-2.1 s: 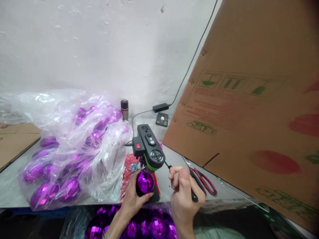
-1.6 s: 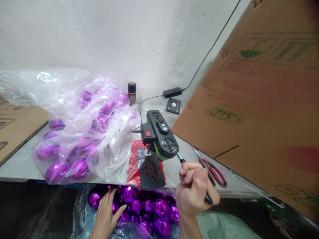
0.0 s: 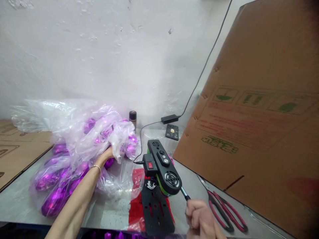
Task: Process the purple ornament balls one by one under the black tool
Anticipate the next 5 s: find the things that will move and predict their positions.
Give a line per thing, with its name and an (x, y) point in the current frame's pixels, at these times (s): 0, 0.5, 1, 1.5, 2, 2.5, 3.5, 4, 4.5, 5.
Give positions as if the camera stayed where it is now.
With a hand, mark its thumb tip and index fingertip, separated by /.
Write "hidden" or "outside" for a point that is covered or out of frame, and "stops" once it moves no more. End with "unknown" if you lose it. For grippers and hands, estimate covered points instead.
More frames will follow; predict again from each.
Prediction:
purple faceted ornament ball: hidden (128, 184) (122, 187) (131, 192) (147, 203) (155, 206) (157, 206) stops
clear plastic bag of purple ornaments: (84, 153) (84, 159) stops
left hand: (119, 138)/(122, 138) (132, 188)/(129, 174) (123, 191)/(124, 175) (129, 190)/(128, 178) (149, 204)/(140, 189) (157, 216)/(150, 190) (162, 216)/(153, 190) stops
right hand: (201, 208)/(192, 231) (203, 207)/(192, 232) (203, 208)/(192, 231) (205, 195)/(200, 227) (204, 199)/(198, 230) (204, 202)/(198, 231) (208, 216)/(193, 236) (206, 216)/(191, 235) stops

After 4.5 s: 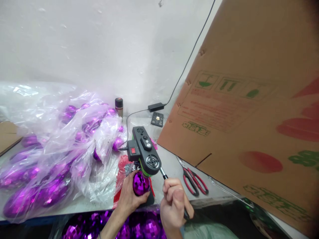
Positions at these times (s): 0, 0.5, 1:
right hand: (178, 189)/(165, 203) (179, 189)/(165, 204) (175, 196)/(161, 208)

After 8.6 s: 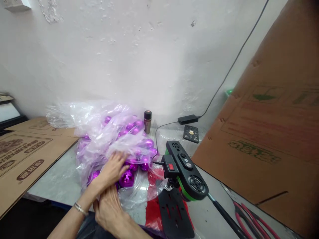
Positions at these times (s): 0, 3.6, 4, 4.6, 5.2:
purple faceted ornament ball: (127, 178) (172, 212) (173, 211) (176, 213) (177, 212)
clear plastic bag of purple ornaments: (111, 145) (109, 153) stops
left hand: (128, 167)/(130, 155) (175, 217)/(164, 194) (179, 221)/(165, 194) (180, 224)/(168, 196) (180, 226)/(170, 196)

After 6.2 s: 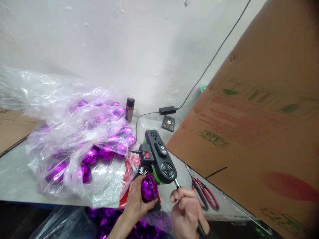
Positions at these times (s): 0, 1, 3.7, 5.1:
purple faceted ornament ball: (91, 156) (91, 156) (92, 154) (133, 186)
left hand: (151, 198)/(145, 176) (129, 210)/(128, 198) (95, 157)/(94, 149) (129, 184)/(126, 176)
right hand: (189, 201)/(175, 212) (187, 192)/(183, 209) (140, 187)/(139, 186) unknown

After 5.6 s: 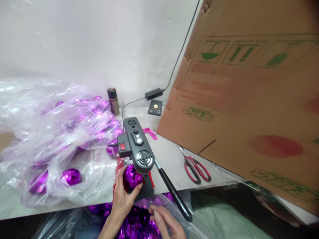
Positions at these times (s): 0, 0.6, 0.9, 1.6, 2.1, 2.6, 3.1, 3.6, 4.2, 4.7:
purple faceted ornament ball: (134, 176) (135, 177) (139, 178) (141, 177) (141, 179) (141, 179) (142, 178) (142, 178) (142, 177) hidden
left hand: (138, 181)/(126, 167) (138, 183)/(127, 168) (140, 185)/(131, 168) (143, 185)/(136, 165) (144, 184)/(137, 167) (145, 184)/(137, 167) (145, 184)/(137, 167) (146, 184)/(137, 166) (146, 183)/(138, 165) (115, 194)/(117, 183)

